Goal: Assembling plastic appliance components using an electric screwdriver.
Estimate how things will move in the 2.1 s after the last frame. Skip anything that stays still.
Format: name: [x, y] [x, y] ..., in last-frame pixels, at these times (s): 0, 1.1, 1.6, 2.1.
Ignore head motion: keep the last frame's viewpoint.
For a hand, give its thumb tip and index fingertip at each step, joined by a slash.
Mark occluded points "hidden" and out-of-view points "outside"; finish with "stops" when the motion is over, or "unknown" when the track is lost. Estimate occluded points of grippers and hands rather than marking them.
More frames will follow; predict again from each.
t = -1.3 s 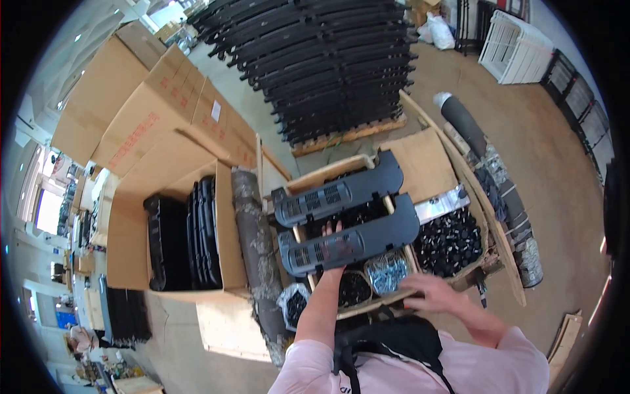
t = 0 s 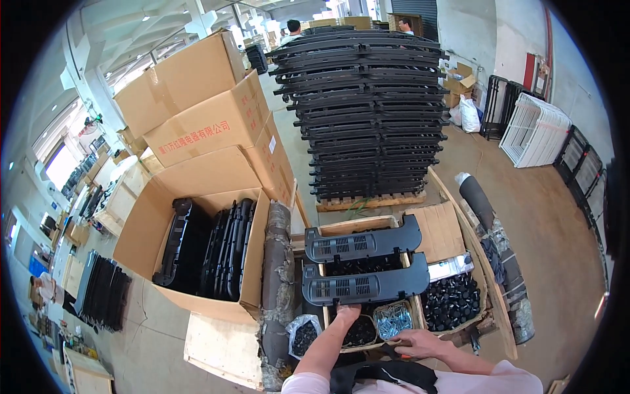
left hand: [360, 299]/[358, 289] [349, 320]/[362, 318] [355, 322]/[360, 319] [358, 324]/[362, 320]
right hand: [398, 352]/[393, 341] [398, 345]/[395, 336] [388, 333]/[383, 318] [392, 328]/[389, 325]

